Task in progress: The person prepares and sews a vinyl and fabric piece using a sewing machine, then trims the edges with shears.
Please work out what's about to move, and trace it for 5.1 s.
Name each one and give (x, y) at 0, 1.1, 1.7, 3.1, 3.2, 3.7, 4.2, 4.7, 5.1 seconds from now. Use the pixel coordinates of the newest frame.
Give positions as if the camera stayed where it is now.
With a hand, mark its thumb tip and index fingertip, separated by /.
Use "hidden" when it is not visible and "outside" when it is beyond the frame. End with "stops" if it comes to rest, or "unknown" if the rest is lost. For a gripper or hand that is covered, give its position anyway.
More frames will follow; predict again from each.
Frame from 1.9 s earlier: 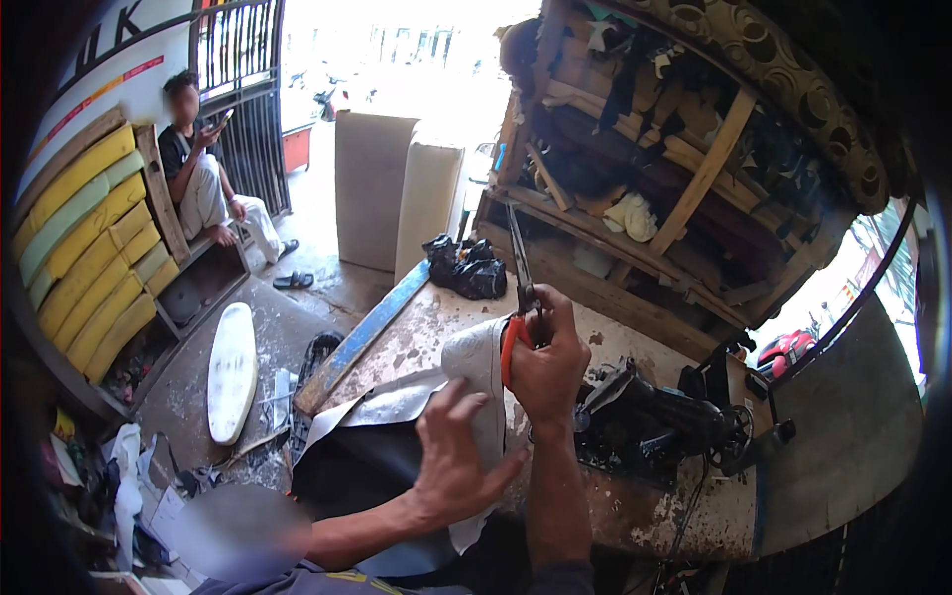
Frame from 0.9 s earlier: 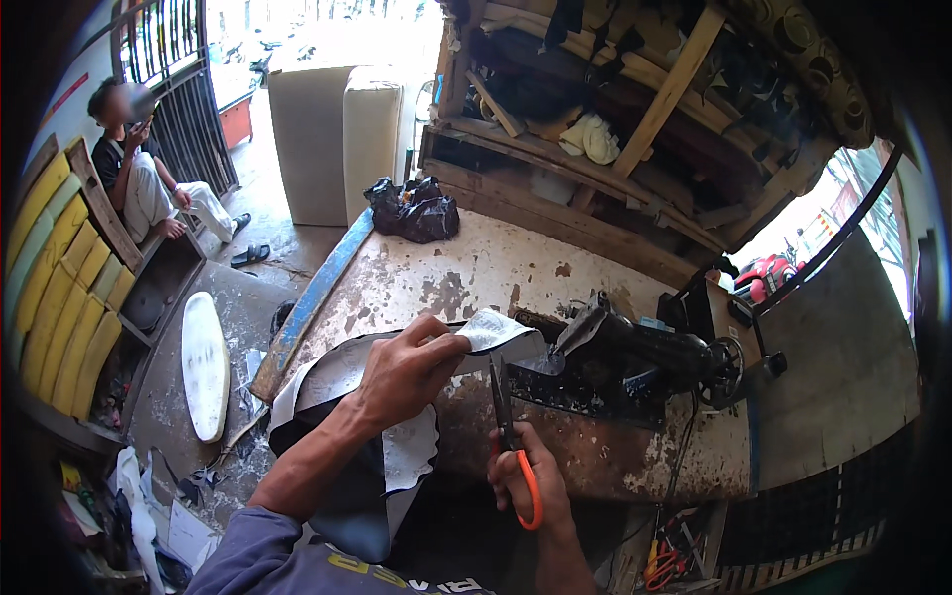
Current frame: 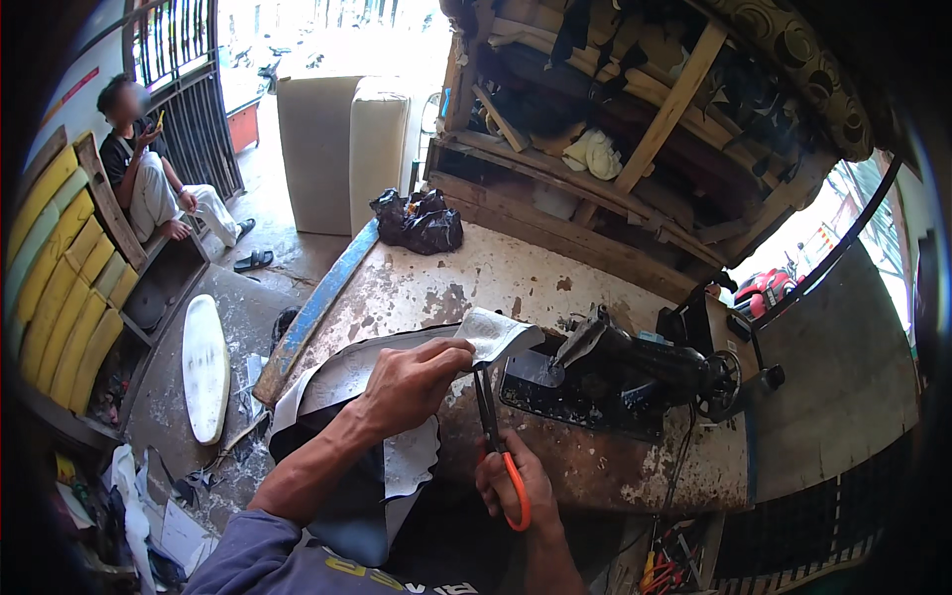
orange-handled shears: (495, 445) (421, 324) (460, 499) (415, 503) (417, 502) (410, 477) (363, 357) (543, 403) (429, 392)
black vinyl seat cover with grey backing: (390, 443) (314, 417) (330, 450) (340, 478) (341, 477) (335, 479) (317, 525) (366, 484) (351, 473)
left hand: (456, 371)/(465, 363) (254, 392)/(238, 378) (387, 462)/(385, 451) (378, 454)/(383, 454) (381, 452)/(384, 452) (390, 452)/(374, 454) (361, 473)/(357, 464) (382, 407)/(384, 392) (318, 409)/(329, 409)
right hand: (485, 451)/(477, 446) (398, 344)/(422, 309) (445, 514)/(452, 490) (406, 530)/(413, 507) (408, 528)/(414, 504) (407, 501)/(412, 471) (370, 412)/(349, 346) (458, 413)/(508, 369) (395, 402)/(419, 361)

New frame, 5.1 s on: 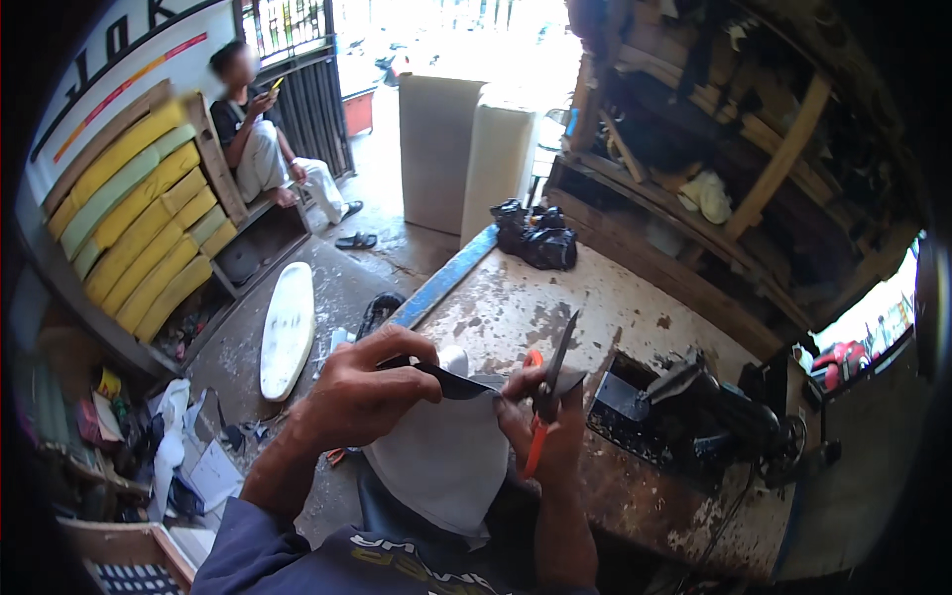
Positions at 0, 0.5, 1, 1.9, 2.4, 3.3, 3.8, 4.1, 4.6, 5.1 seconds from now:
orange-handled shears: (546, 399) (460, 470) (462, 469) (608, 425) (646, 446) (617, 418) (610, 440) (575, 444) (579, 450) (577, 460)
black vinyl seat cover with grey backing: (439, 461) (421, 448) (422, 447) (443, 453) (391, 340) (537, 324) (530, 312) (532, 313) (528, 322) (529, 322)
left hand: (423, 394)/(438, 397) (415, 383)/(418, 380) (418, 387)/(418, 386) (421, 385)/(427, 372) (416, 96)/(463, 84) (372, 368)/(382, 357) (560, 390)/(561, 376) (557, 400)/(555, 390) (558, 409)/(559, 401) (558, 411)/(562, 403)
right hand: (496, 402)/(529, 369) (456, 493)/(446, 481) (462, 487)/(443, 483) (598, 435)/(627, 414) (454, 380)/(434, 320) (581, 442)/(595, 423) (608, 463)/(625, 444) (564, 455)/(575, 450) (567, 452)/(574, 453) (563, 468)/(573, 464)

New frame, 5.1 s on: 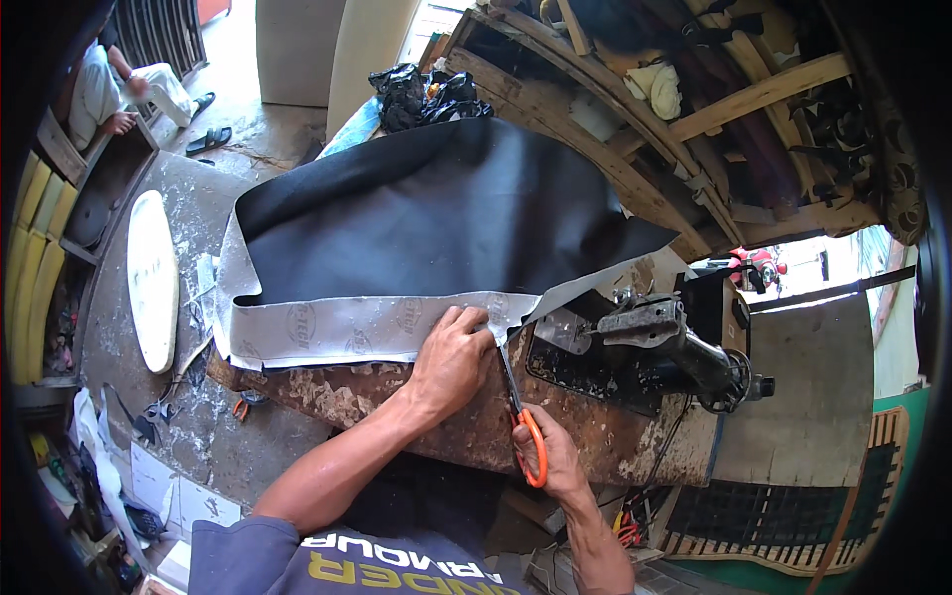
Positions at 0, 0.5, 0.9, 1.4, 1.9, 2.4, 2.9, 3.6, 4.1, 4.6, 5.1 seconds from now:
orange-handled shears: (518, 409) (511, 420) (509, 415) (530, 422) (517, 443) (512, 440) (510, 420) (520, 429) (514, 448) (511, 440) (492, 421)
black vinyl seat cover with grey backing: (434, 235) (435, 237) (434, 236) (417, 250) (408, 254) (410, 252) (410, 248) (399, 263) stops
left hand: (487, 353)/(490, 342) (482, 360)/(486, 340) (482, 354)/(485, 337) (454, 387)/(453, 375) (473, 382)/(468, 367) (471, 382)/(469, 370) (459, 374)/(465, 364) (463, 379)/(450, 371) (463, 387)/(454, 376) (465, 387)/(456, 382) (459, 393)/(454, 384)
right hand: (507, 428)/(512, 411) (509, 438)/(499, 421) (508, 434)/(497, 412) (508, 451)/(517, 412) (506, 464)/(509, 445) (498, 460)/(507, 436) (495, 449)/(503, 411) (498, 472)/(513, 421) (500, 487)/(512, 442) (498, 476)/(508, 426) (486, 459)/(492, 404)

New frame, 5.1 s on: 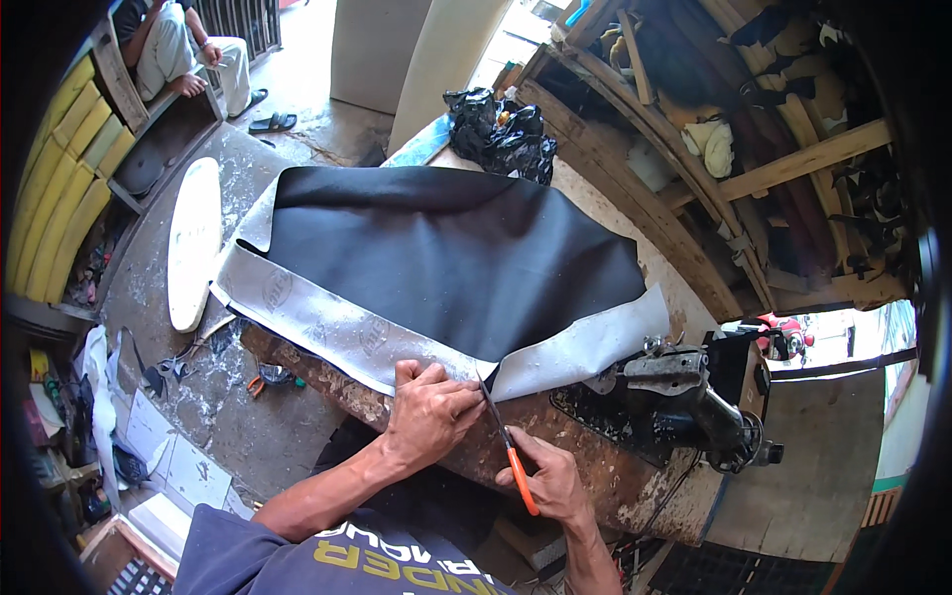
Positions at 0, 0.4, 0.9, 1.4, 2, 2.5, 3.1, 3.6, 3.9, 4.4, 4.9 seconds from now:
orange-handled shears: (507, 442) (516, 441) (569, 430) (553, 380) (632, 154) (513, 412) (459, 475) (455, 501) (389, 498) (377, 488) (374, 482)
black vinyl seat cover with grey backing: (443, 275) (443, 275) (452, 279) (419, 303) (388, 195) (379, 291) (441, 314) (436, 326) (419, 320) stops
left hand: (481, 409)/(477, 400) (464, 405)/(461, 399) (400, 196)/(404, 172) (416, 224)/(419, 196) (253, 321)/(249, 269) (313, 329)/(321, 317) (356, 404)/(381, 384) (405, 423)/(417, 409) (345, 423)/(364, 400) (346, 420)/(351, 414) (350, 408)/(356, 408)
right hand: (493, 477)/(510, 426) (488, 484)/(515, 424) (535, 436)/(562, 410) (514, 389)/(570, 376) (607, 188)/(653, 130) (508, 416)/(510, 395) (436, 493)/(457, 459) (427, 514)/(441, 484) (377, 513)/(375, 494) (362, 492)/(362, 491) (355, 488)/(360, 482)

